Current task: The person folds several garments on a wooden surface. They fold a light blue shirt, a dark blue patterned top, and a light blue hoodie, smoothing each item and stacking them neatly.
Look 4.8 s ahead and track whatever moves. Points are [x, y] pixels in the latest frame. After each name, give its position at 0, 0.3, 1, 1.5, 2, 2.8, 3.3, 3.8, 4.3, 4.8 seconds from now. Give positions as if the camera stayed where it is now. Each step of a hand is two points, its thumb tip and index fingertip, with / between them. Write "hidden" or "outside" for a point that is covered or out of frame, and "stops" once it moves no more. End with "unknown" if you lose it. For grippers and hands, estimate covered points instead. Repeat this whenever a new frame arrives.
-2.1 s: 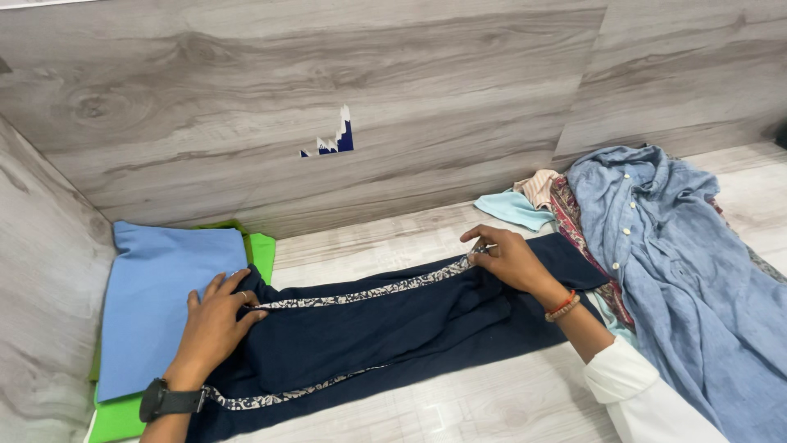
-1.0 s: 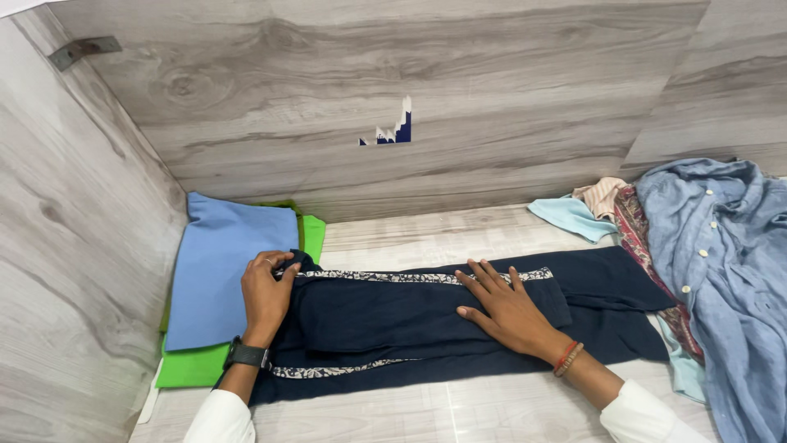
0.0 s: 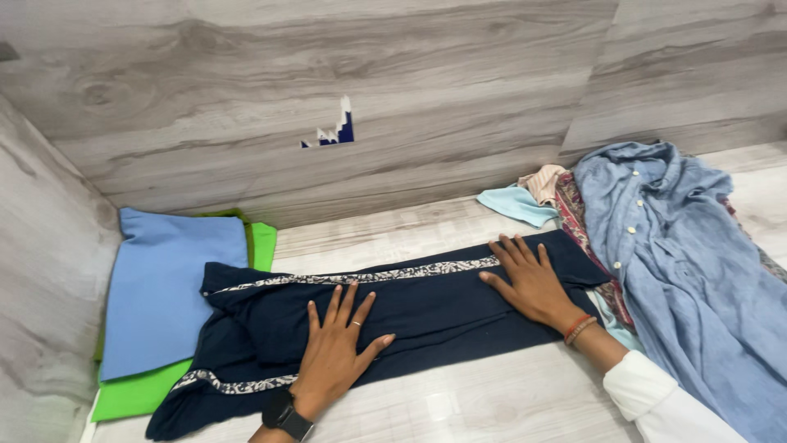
navy top with patterned trim: [387, 322] [375, 324] [367, 318] [361, 323] [313, 336] [321, 324] [386, 311] [425, 289] [395, 315] [377, 308]
left hand: [389, 339]/[369, 294] [396, 330]/[368, 285] [432, 326]/[408, 284] [417, 309]/[402, 279] [311, 286]/[362, 283] [390, 308]/[367, 262] [400, 326]/[377, 284] [393, 314]/[369, 279] [378, 305]/[356, 285] [345, 291]/[323, 246]
right hand: [484, 279]/[493, 242] [521, 266]/[549, 235] [520, 269]/[554, 261] [529, 259]/[537, 257] [378, 280]/[375, 256] [419, 288]/[440, 263] [488, 258]/[489, 239] [507, 226]/[502, 210] [416, 268]/[420, 244] [414, 279]/[418, 244]

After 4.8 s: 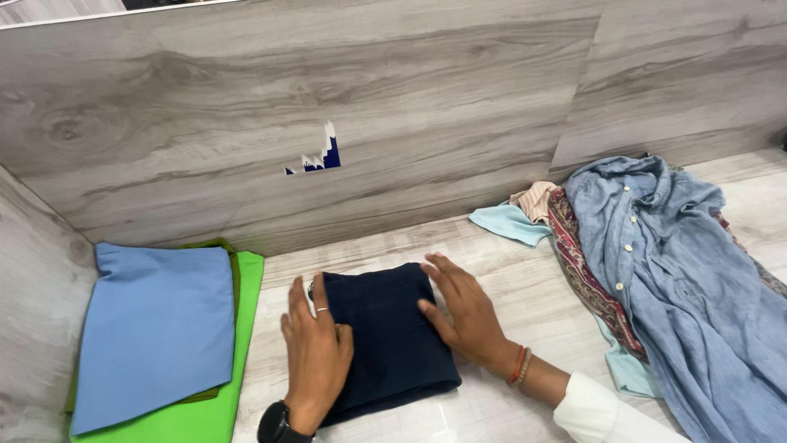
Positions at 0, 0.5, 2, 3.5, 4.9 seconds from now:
navy top with patterned trim: [381, 338] [379, 336] [379, 354] [311, 301] [292, 305]
left hand: [346, 320]/[321, 274] [384, 332]/[348, 295] [318, 311]/[329, 303] [306, 292]/[284, 263] [475, 321]/[465, 295]
right hand: [419, 307]/[422, 269] [405, 331]/[431, 271] [393, 386]/[378, 332] [320, 305]/[334, 260] [541, 241]/[543, 225]

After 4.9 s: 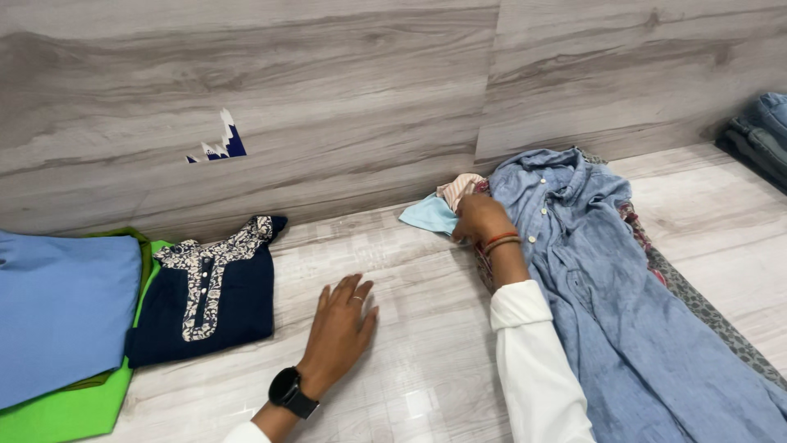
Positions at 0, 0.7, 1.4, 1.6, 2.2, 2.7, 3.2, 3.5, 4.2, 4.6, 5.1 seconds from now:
light blue printed T-shirt: [433, 215] [468, 211] [332, 169] [229, 155] [271, 236] [302, 209] [327, 384] [327, 384] [352, 349] [353, 364] [353, 372]
left hand: [371, 311]/[366, 285] [444, 189]/[447, 190] [238, 16]/[265, 39] [136, 4]/[198, 31] outside/[79, 123] outside/[46, 9] outside outside/[154, 424] [314, 383]/[293, 333] [322, 420]/[292, 362] [262, 376]/[234, 352]
right hand: [460, 232]/[463, 216] [433, 171]/[430, 167] [407, 219]/[401, 157] [377, 210]/[376, 154] [431, 189]/[403, 168] [482, 148]/[468, 126] [505, 281]/[478, 236] [380, 317]/[379, 280] [318, 324]/[334, 275] [332, 344]/[350, 295] [309, 280]/[309, 269]

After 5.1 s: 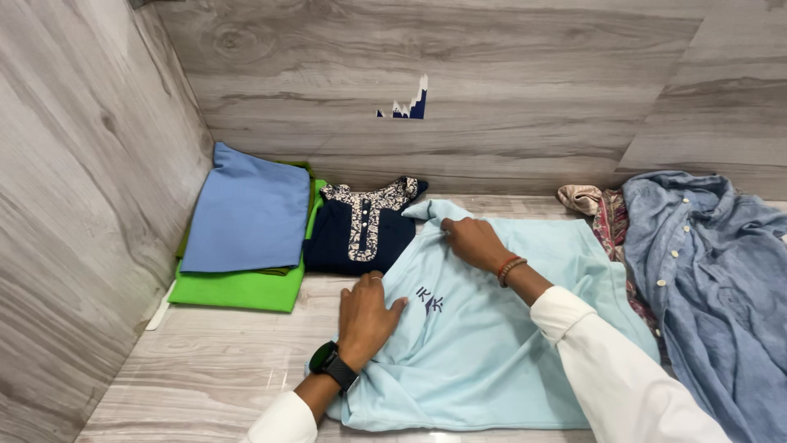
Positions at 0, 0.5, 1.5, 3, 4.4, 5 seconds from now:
light blue printed T-shirt: [480, 320] [413, 275] [433, 275] [439, 284] [443, 262] [444, 268]
left hand: [404, 301]/[380, 277] [293, 248]/[272, 215] [426, 348]/[412, 296] [308, 401]/[317, 367] [311, 283]/[289, 294] [306, 274]/[303, 267]
right hand: [444, 237]/[443, 228] [365, 186]/[368, 127] [485, 263]/[491, 236] [543, 338]/[524, 312] [527, 297]/[528, 264] [489, 284]/[486, 256]

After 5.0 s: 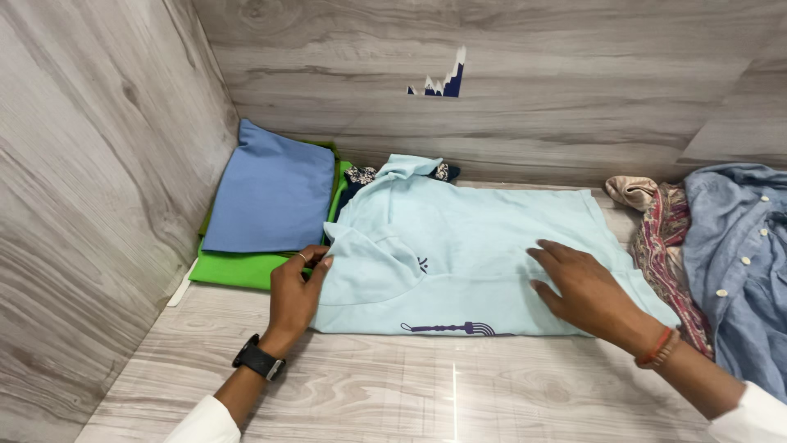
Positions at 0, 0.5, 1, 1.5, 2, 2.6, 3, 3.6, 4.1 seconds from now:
light blue printed T-shirt: [480, 261] [477, 259] [476, 259] [468, 250] [465, 256] [463, 256] [467, 255] [455, 256] [447, 256]
left hand: [331, 260]/[328, 251] [324, 258]/[326, 247] [336, 276]/[319, 250] [316, 288]/[307, 260] [349, 292]/[341, 246] [314, 308]/[276, 299] [296, 311]/[282, 300] [461, 345]/[448, 288] [451, 344]/[440, 289]
right hand: [530, 282]/[528, 250] [374, 246]/[371, 232] [402, 196]/[387, 178] [360, 173]/[347, 147] [457, 274]/[455, 243] [460, 296]/[462, 249] [448, 349]/[441, 293] [440, 369]/[444, 304] [493, 322]/[509, 267]

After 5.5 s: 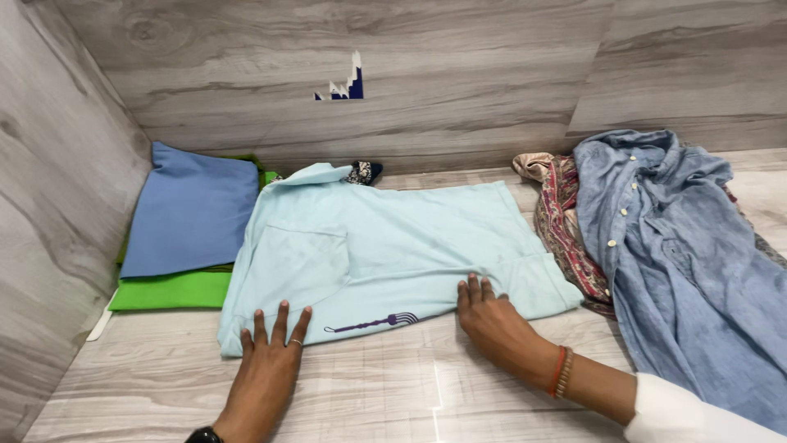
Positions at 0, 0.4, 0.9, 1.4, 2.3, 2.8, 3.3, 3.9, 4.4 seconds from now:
light blue printed T-shirt: [391, 258] [404, 305] [399, 307] [402, 300] [394, 287] [404, 297] [394, 283] [401, 299] [395, 301]
left hand: [278, 361]/[305, 307] [297, 433]/[301, 379] [393, 304]/[384, 265] [391, 299]/[382, 266] [307, 270]/[297, 256] [290, 294]/[292, 261] [288, 288]/[289, 296] [334, 273]/[335, 281] [327, 260]/[336, 281]
right hand: [482, 313]/[469, 280] [504, 374]/[505, 363] [398, 292]/[402, 252] [397, 283]/[400, 247] [315, 292]/[321, 260] [328, 281]/[327, 274] [331, 355]/[320, 341] [328, 292]/[330, 279] [335, 216]/[338, 212]

